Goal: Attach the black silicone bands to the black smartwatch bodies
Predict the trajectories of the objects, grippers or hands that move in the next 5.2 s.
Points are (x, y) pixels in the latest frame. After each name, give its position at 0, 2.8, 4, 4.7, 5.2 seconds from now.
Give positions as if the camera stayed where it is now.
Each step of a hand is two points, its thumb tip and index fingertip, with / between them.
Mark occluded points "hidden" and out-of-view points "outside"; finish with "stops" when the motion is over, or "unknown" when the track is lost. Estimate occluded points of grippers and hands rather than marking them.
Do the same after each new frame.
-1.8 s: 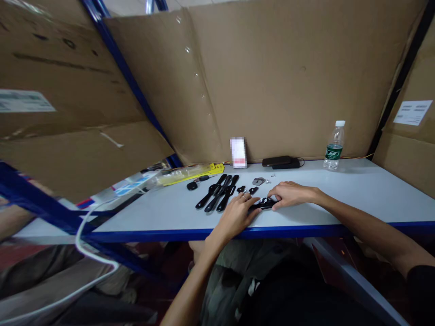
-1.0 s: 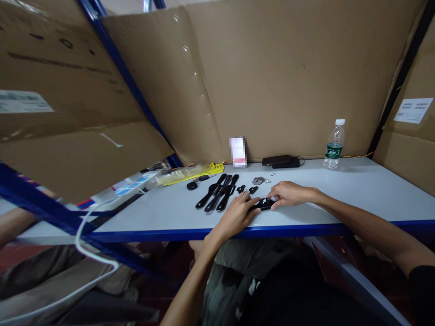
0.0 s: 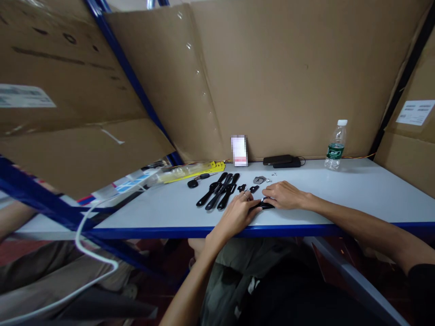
black watch-shaped body with bands: (266, 204) (318, 180) hidden hidden (311, 182)
black watch-shaped body with bands: (230, 189) hidden (269, 202) stops
small black cap piece: hidden hidden (290, 178) (283, 187) (275, 186)
right hand: (265, 199)/(268, 200) (286, 182)/(285, 182) (293, 184)/(294, 184) (284, 191)/(282, 187) (276, 186)/(276, 185)

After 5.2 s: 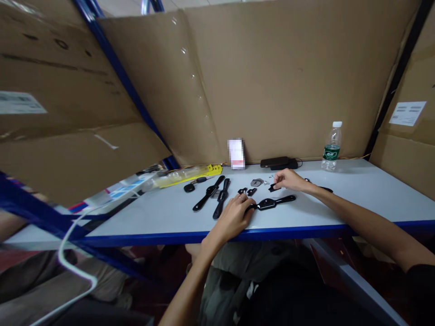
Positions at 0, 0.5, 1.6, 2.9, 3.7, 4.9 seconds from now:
small black cap piece: (273, 188) (265, 200) hidden hidden hidden hidden
gray slotted metal plate: (256, 183) (256, 183) (256, 183) (267, 190) (267, 193) (269, 196)
right hand: (274, 188)/(274, 187) (269, 201)/(269, 201) (273, 184)/(268, 185) (266, 187)/(268, 190) (268, 189)/(268, 190) (269, 194)/(264, 191)

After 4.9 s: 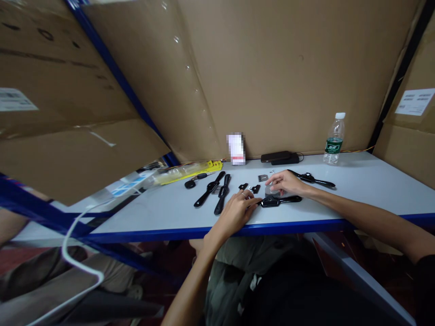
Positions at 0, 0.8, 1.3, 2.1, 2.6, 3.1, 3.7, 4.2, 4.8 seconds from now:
right hand: (270, 190)/(265, 186) (272, 194)/(270, 193) (280, 173)/(272, 174) (284, 185)/(281, 185) (286, 189)/(286, 187) (285, 191)/(286, 191) (266, 196)/(268, 197) (266, 196)/(268, 196) (268, 190)/(270, 194)

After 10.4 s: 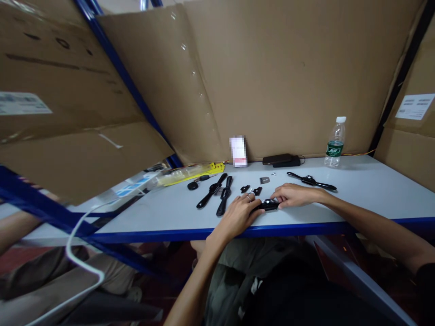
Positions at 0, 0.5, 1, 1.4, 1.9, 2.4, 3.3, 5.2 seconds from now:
black watch-shaped body with bands: (270, 205) (270, 205) (271, 204) (272, 205) (273, 205) (273, 203) (303, 183) (308, 184)
black watch-shaped body with bands: (225, 194) (225, 194) (225, 194) (225, 194) (225, 194) (225, 194) (225, 194) (267, 202)
left hand: (263, 210)/(261, 209) (263, 210)/(262, 206) (262, 210)/(265, 200) (263, 211)/(265, 202) (263, 210)/(264, 202) (262, 208)/(262, 204) (256, 202)/(255, 196) (260, 206)/(262, 198)
right hand: (280, 207)/(277, 207) (279, 208)/(274, 207) (278, 209)/(278, 208) (279, 209)/(279, 209) (279, 209)/(273, 206) (279, 206)/(275, 205) (304, 185)/(303, 182) (269, 189)/(267, 189)

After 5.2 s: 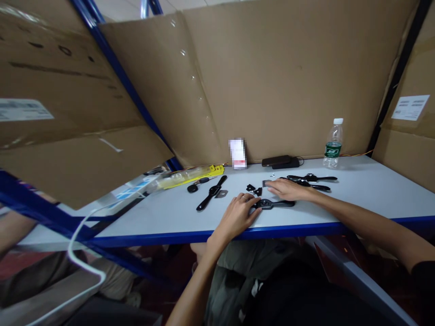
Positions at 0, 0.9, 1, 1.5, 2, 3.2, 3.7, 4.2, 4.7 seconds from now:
gray slotted metal plate: (266, 183) (277, 187) (272, 187) (271, 204) (270, 204) hidden hidden hidden hidden
small black cap piece: (258, 192) (258, 192) (258, 192) (258, 192) (258, 192) (267, 202) stops
left hand: (260, 208)/(262, 200) (248, 209)/(255, 202) (249, 209)/(257, 205) (255, 207)/(265, 204) stops
right hand: (269, 191)/(266, 190) (278, 190)/(275, 182) (272, 191)/(271, 183) (270, 198)/(265, 198) (269, 200)/(265, 199) (270, 202)/(272, 203) (278, 172)/(277, 175) (271, 184)/(270, 184) (268, 194)/(270, 192)

